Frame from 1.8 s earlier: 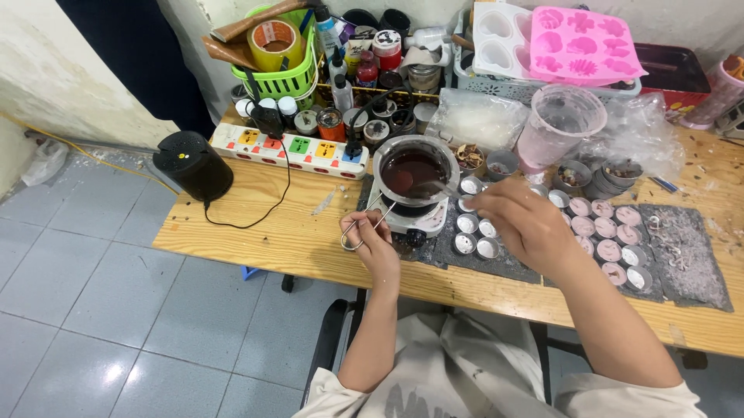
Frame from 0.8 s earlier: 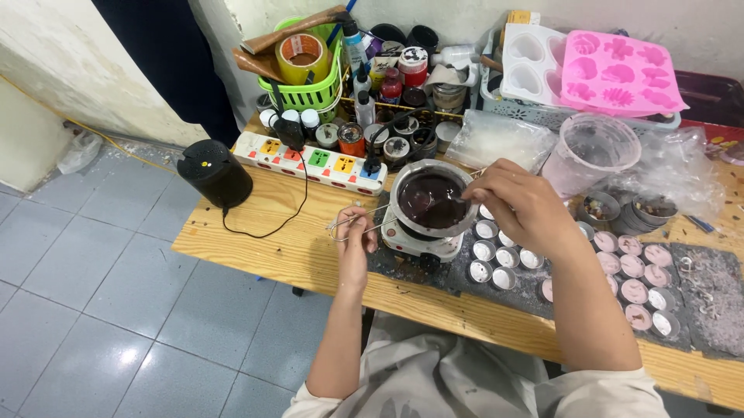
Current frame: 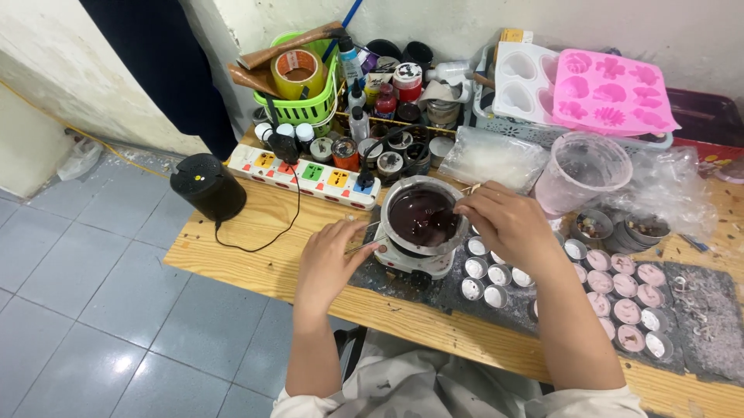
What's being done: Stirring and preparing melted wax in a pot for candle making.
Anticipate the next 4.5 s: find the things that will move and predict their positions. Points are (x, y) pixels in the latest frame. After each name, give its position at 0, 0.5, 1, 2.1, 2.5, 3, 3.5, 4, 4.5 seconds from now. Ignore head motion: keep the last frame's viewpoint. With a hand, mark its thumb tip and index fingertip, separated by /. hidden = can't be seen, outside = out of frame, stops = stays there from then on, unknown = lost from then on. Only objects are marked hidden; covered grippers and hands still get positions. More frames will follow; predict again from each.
metal spoon: (445, 216) (443, 202) (449, 188) (447, 195) (439, 187) (447, 197) (449, 199) (450, 188) (452, 192)
right hand: (461, 212)/(459, 207) (465, 211)/(460, 208) (480, 183)/(467, 187) (485, 179)/(471, 190) (487, 180)/(476, 189) (487, 177)/(473, 190) (481, 182)/(469, 195) (487, 176)/(473, 186) (491, 175)/(476, 187)

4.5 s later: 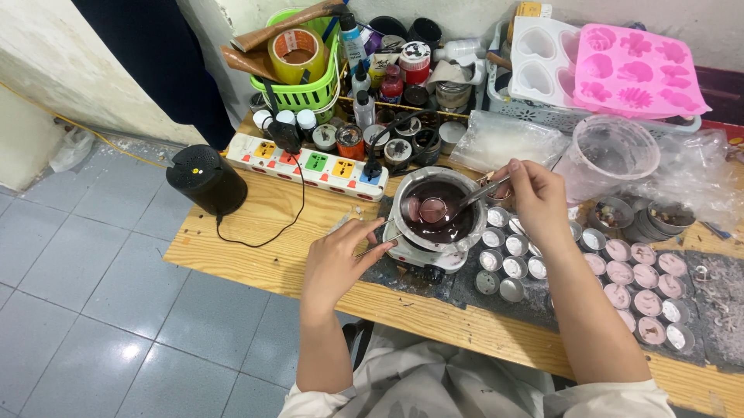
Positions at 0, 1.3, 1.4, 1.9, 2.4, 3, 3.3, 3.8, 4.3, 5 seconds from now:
metal spoon: (479, 193) (469, 233) stops
metal tweezers: hidden hidden (559, 245) (461, 226) (457, 219) (475, 204) (483, 189) (478, 194) (477, 208) (455, 203)
aluminum tealight cup: hidden hidden hidden hidden hidden (456, 204) (465, 193) (460, 193) (459, 208) (454, 210)
right hand: (511, 164)/(493, 178) (539, 246)/(554, 241) (548, 239)/(559, 236) (472, 233)/(482, 224) (469, 225)/(477, 219) (489, 209)/(495, 206) (500, 197)/(505, 192) (503, 209)/(498, 202) (502, 218)/(502, 212) (460, 208)/(472, 205)

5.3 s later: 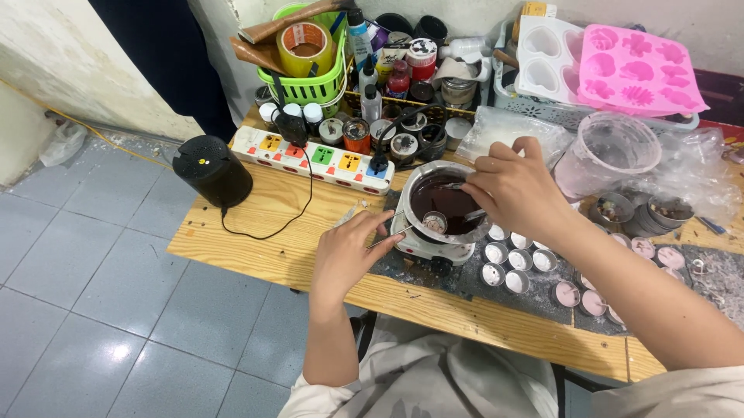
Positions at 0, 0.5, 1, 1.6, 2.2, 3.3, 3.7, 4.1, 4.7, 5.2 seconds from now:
metal tweezers: (458, 186) (452, 186) (451, 193) (475, 178) (481, 176) (472, 199) (474, 195) (483, 181) (467, 203) (481, 187)
aluminum tealight cup: (439, 190) (435, 189) (436, 191) (456, 183) (461, 177) (455, 200) (456, 197) (464, 179) (452, 198) (459, 201)
right hand: (467, 193)/(475, 190) (464, 190)/(472, 186) (461, 200)/(467, 197) (486, 186)/(496, 188) (489, 189)/(500, 191) (480, 205)/(490, 203) (485, 202)/(492, 196) (509, 203)/(501, 192) (480, 212)/(484, 209) (485, 196)/(498, 187)

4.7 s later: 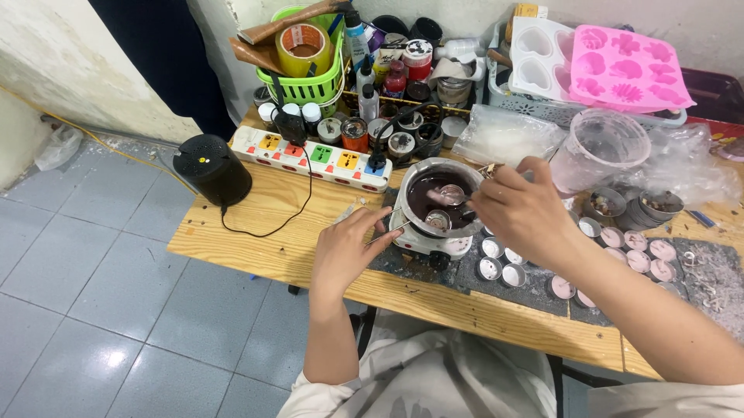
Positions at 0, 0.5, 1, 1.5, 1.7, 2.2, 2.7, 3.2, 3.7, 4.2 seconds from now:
metal tweezers: (464, 199) (478, 184) (479, 203) (496, 233) (494, 232) (498, 235) (506, 238) (502, 233) (518, 230) (597, 252)
aluminum tealight cup: (450, 194) (457, 198) (453, 206) (464, 221) (463, 221) (465, 222) (469, 217) (463, 216) (478, 211) (570, 255)
right hand: (477, 207)/(481, 204) (482, 192)/(493, 184) (493, 219)/(502, 219) (511, 247)/(516, 245) (509, 247)/(514, 246) (513, 249)/(516, 245) (519, 251)/(521, 243) (516, 246)/(518, 238) (536, 243)/(538, 238) (623, 265)/(614, 254)

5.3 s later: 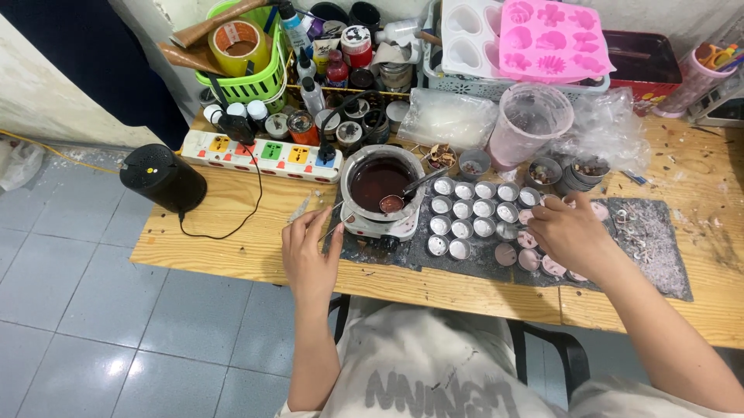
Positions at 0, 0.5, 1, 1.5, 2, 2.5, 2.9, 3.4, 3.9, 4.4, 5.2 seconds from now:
metal tweezers: (523, 229) (510, 197) (397, 194) (423, 201) (435, 211) (435, 214) (435, 214) (437, 211) (509, 224) (506, 244) hidden
aluminum tealight cup: (507, 231) (488, 230) stops
aluminum tealight cup: (392, 204) (392, 204) (388, 205) (397, 199) (406, 197) (406, 200) (403, 200) (405, 198) (481, 219) (483, 249) (485, 248)
right hand: (529, 237)/(531, 230) (518, 210)/(520, 198) (407, 200)/(417, 198) (442, 217)/(443, 210) (453, 223)/(453, 217) (451, 225)/(454, 221) (450, 225)/(452, 220) (453, 223)/(455, 219) (524, 221)/(532, 221) (527, 256)/(521, 253) (474, 206)/(479, 187)

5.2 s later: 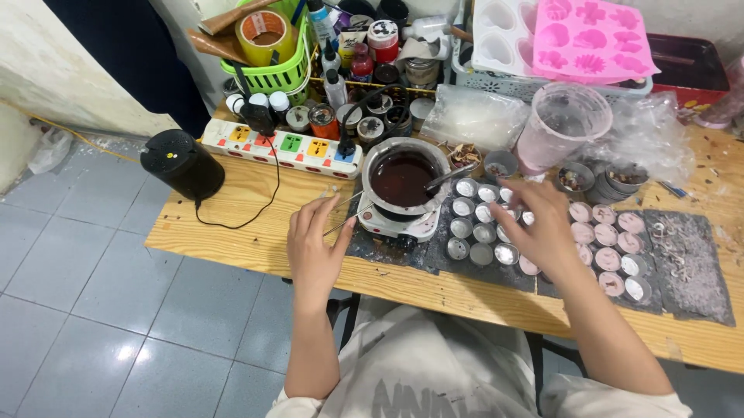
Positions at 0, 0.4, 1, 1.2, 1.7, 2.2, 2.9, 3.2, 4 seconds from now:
metal spoon: (450, 175) (427, 161) (416, 168) (417, 157) (422, 159) (424, 161) (416, 156) (419, 167) (405, 166)
left hand: (353, 220)/(337, 196) (381, 249)/(375, 248) (409, 248)/(390, 260) (408, 249)/(389, 261) (312, 220)/(312, 214) (371, 215)/(352, 200) (365, 214)/(353, 195) stops
right hand: (496, 205)/(502, 186) (436, 155)/(432, 150) (434, 170)/(429, 167) (437, 164)/(433, 158) (443, 160)/(440, 158) (445, 163)/(441, 161) (437, 164)/(435, 158) (447, 164)/(440, 165) (435, 173)/(426, 167)

